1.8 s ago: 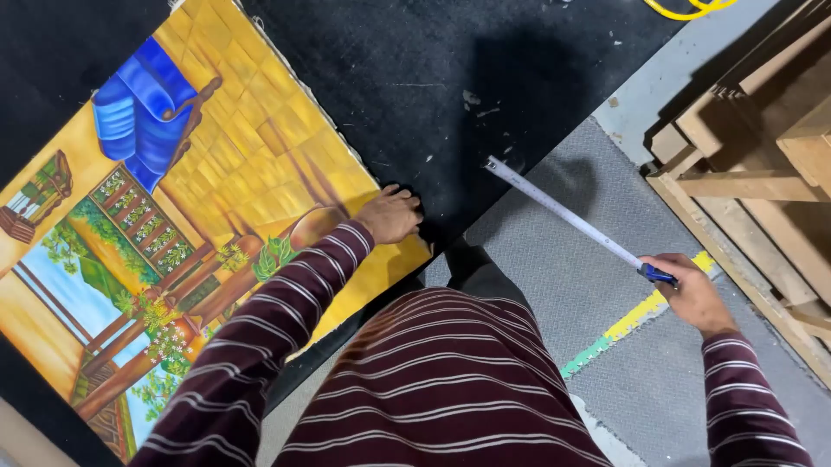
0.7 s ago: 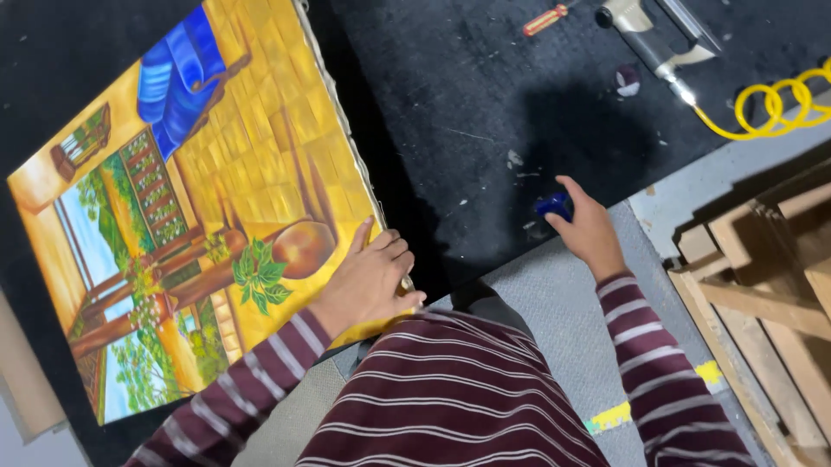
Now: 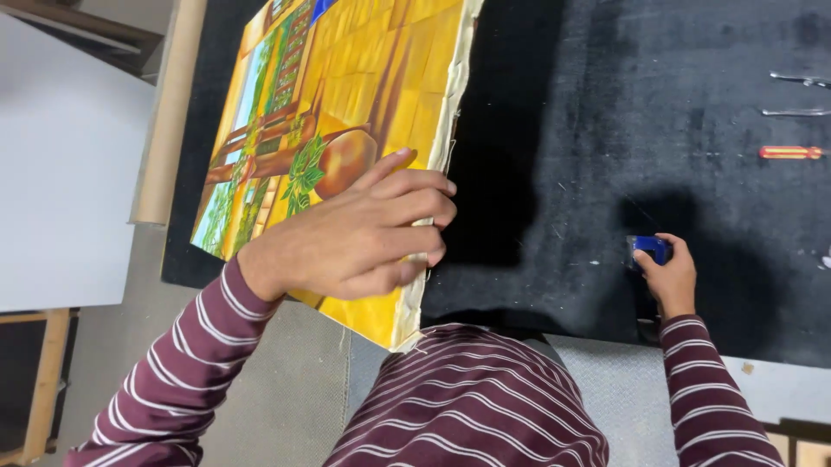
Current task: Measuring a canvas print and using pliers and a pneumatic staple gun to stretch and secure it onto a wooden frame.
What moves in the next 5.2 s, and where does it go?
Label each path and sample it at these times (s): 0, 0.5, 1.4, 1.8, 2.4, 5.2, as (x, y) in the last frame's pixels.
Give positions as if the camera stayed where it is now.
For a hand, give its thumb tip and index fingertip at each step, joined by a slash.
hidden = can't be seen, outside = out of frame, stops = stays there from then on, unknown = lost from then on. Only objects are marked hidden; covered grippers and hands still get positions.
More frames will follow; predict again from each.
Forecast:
canvas painting on wooden frame: (325, 136) (260, 104) (241, 57) (248, 67) (167, 55) outside
blue tape measure: (649, 250) (449, 119) stops
left hand: (423, 263)/(426, 261) (423, 236)/(417, 243) (451, 225)/(453, 248) (447, 232)/(454, 256) (239, 344)/(254, 243) (11, 341)/(9, 332)
right hand: (638, 254)/(656, 237) (434, 268)/(431, 266) (434, 272)/(441, 306) (452, 279)/(446, 309) (351, 236)/(353, 261) unknown

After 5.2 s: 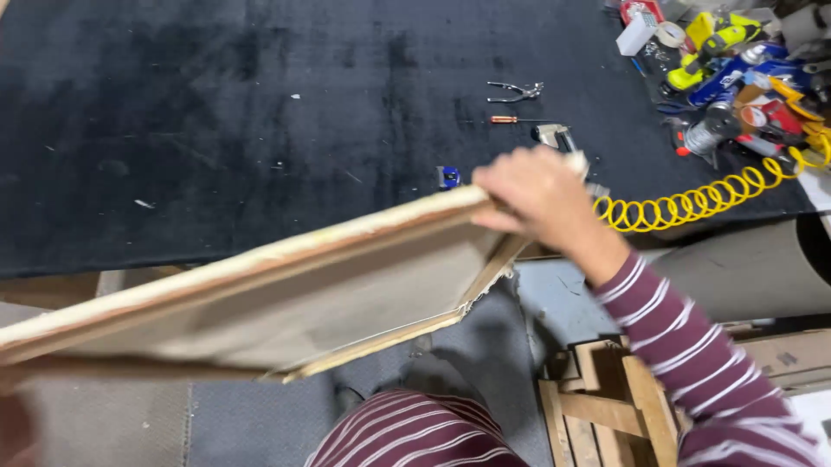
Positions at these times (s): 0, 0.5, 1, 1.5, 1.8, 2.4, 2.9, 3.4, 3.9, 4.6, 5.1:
canvas painting on wooden frame: (318, 298) (420, 272) (421, 249) (435, 245) (435, 245) (435, 245) (435, 245) (435, 245) (439, 269) stops
metal canvas pliers: (518, 92) (518, 92) (518, 92) (518, 92) (518, 92) (542, 104) (451, 198) (336, 274) (301, 284) (295, 260) (302, 260)
left hand: (22, 344)/(8, 335) (293, 256)/(293, 253) (311, 238)/(311, 234) (311, 258)/(302, 238) (323, 302)/(317, 288) (335, 371)/(339, 353) (439, 262)/(405, 216) (362, 302)/(359, 294) (321, 328)/(317, 298) (313, 284)/(316, 289) (316, 284)/(320, 293)
right hand: (468, 219)/(476, 181) (525, 272)/(533, 258) (529, 251)/(532, 238) (530, 163)/(546, 148) (529, 139)/(543, 118) (536, 113)/(540, 112) (459, 201)/(454, 193) (350, 250)/(345, 230) (317, 251)/(318, 243) (323, 245)/(327, 244) (322, 248)/(329, 246)

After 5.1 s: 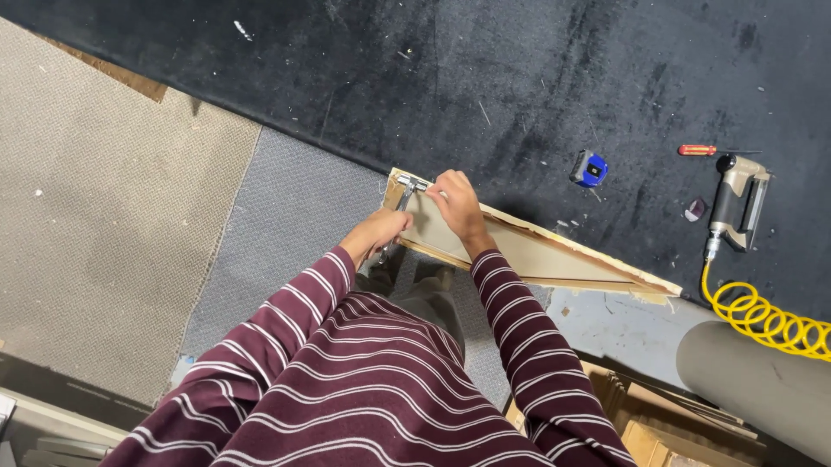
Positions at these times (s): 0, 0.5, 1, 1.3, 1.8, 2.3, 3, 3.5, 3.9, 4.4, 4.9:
canvas painting on wooden frame: (522, 248) (522, 245) (527, 245) (527, 245) (523, 247) (519, 245) (525, 246) (526, 246) (517, 243) (491, 239) (483, 241)
pneumatic staple gun with yellow coiled hose: (738, 200) (738, 200) (738, 200) (738, 200) (738, 200) (738, 200) (738, 200) (736, 198) (748, 210) (476, 173) (449, 176)
left hand: (406, 229)/(404, 234) (424, 204)/(413, 215) (411, 213)/(409, 218) (412, 211)/(409, 217) (406, 224)/(402, 225) (402, 232)/(405, 238) (403, 233)/(402, 237) stops
right hand: (425, 192)/(433, 193) (432, 188)/(438, 172) (434, 188)/(437, 170) (436, 184)/(439, 178) (434, 187)/(438, 184) (432, 190)/(435, 186) (710, 223)/(726, 212) (710, 185)/(739, 185) (733, 196)/(744, 211) (469, 182)/(483, 181) (429, 188)/(442, 180)

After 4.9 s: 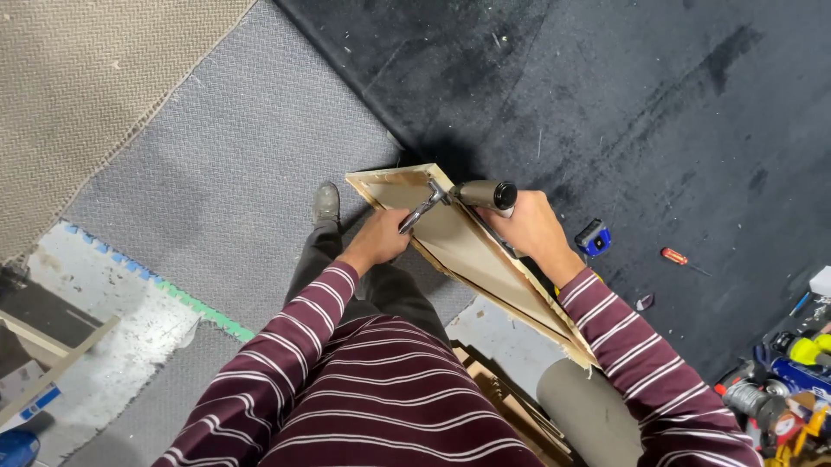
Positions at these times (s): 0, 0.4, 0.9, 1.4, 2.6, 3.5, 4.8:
canvas painting on wooden frame: (470, 256) (472, 256) (488, 257) (520, 280) (518, 285) (538, 296) (530, 285)
metal canvas pliers: (421, 210) (422, 210) (428, 219) (435, 214) (396, 255) (462, 237) (435, 218)
pneumatic staple gun with yellow coiled hose: (491, 201) (480, 189) (570, 199) stops
left hand: (408, 235)/(403, 237) (408, 235)/(405, 234) (420, 257)/(420, 244) (429, 255)/(428, 238) (402, 292)/(403, 273) (463, 263)/(453, 256) (425, 245)/(427, 246)
right hand: (472, 210)/(485, 204) (464, 197)/(478, 192) (553, 208)/(576, 186) (479, 226)/(486, 210) (478, 205)/(484, 204) (499, 224)/(497, 224) (494, 223)/(495, 230)

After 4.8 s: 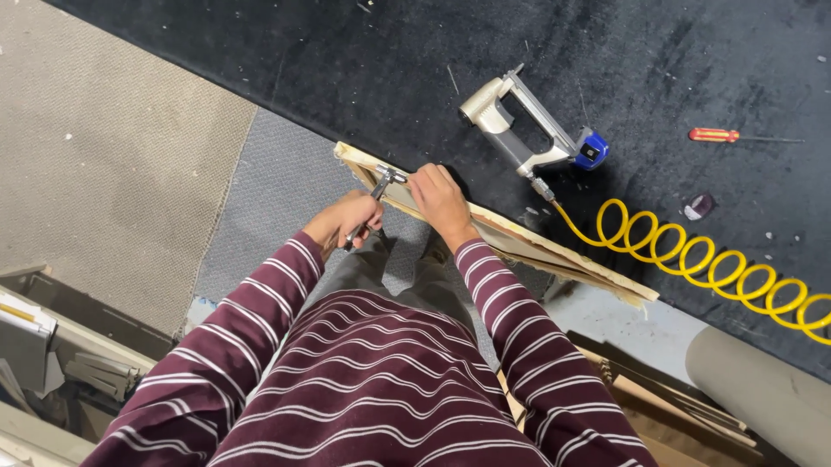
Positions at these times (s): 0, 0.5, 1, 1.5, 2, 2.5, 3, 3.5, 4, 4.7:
canvas painting on wooden frame: (491, 231) (488, 234) (479, 231) (473, 228) (462, 227) (454, 228) (455, 232) (467, 225) (479, 231) (472, 229)
metal canvas pliers: (375, 196) (376, 201) (380, 205) (380, 203) (381, 200) (378, 205) (382, 204) (377, 206) (375, 196) (369, 225)
pneumatic staple gun with yellow coiled hose: (517, 123) (517, 123) (518, 124) (455, 151) (435, 160) (427, 159) (412, 152) (521, 122) (527, 131) (527, 131)
left hand: (373, 224)/(380, 226) (373, 233)/(379, 230) (377, 236)/(384, 235) (378, 232)/(382, 235) (375, 230)/(381, 235) (372, 240)/(380, 240) (376, 238)/(383, 239) (375, 236)/(382, 232) (382, 226)/(386, 220) (379, 254)/(383, 238)
right hand: (409, 179)/(415, 185) (412, 181)/(414, 186) (493, 157)/(519, 112) (446, 167)/(468, 173) (430, 170)/(449, 172) (438, 163)/(440, 163) (419, 154)/(424, 156) (496, 146)/(503, 103) (411, 195)/(416, 174) (410, 190)/(417, 190)

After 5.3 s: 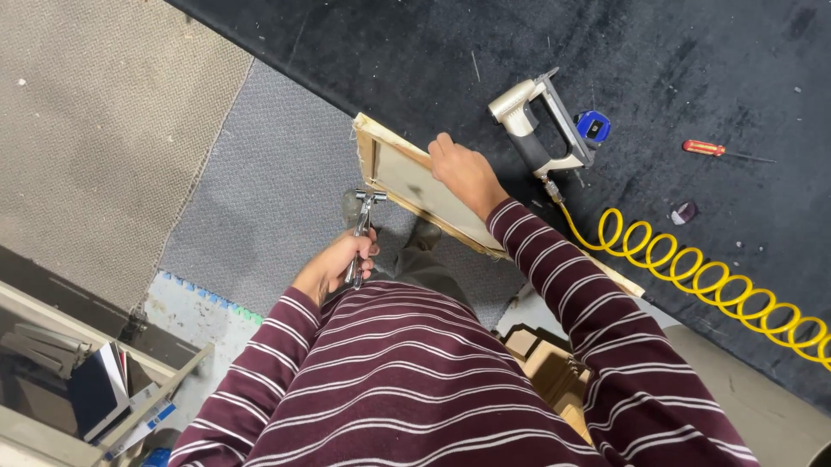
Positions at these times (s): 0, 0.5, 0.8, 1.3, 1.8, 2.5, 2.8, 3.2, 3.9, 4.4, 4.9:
canvas painting on wooden frame: (478, 214) (479, 217) (482, 217) (491, 217) (502, 219) (510, 224) (509, 224) (508, 221) (512, 223) (509, 221) (493, 212)
metal canvas pliers: (362, 227) (375, 221) (382, 212) (404, 195) (422, 190) (423, 188) (425, 187) (422, 183) (420, 194) stops
left hand: (370, 255)/(376, 237) (381, 251)/(387, 233) (388, 241)/(394, 226) (408, 223)/(409, 212) (428, 213)/(427, 213) (419, 214)/(423, 213) (428, 202)/(427, 202) (419, 209)/(420, 209) (420, 225)/(424, 219) (418, 232)/(427, 219) (416, 231)/(424, 221)
right hand: (438, 159)/(444, 162) (441, 176)/(448, 169) (446, 171)/(456, 175) (453, 168)/(457, 172) (457, 169)/(459, 172) (451, 180)/(459, 174) (456, 175)/(459, 175) (454, 174)/(458, 179) (453, 178)/(459, 182) (454, 177)/(458, 180) (517, 150)/(538, 110)

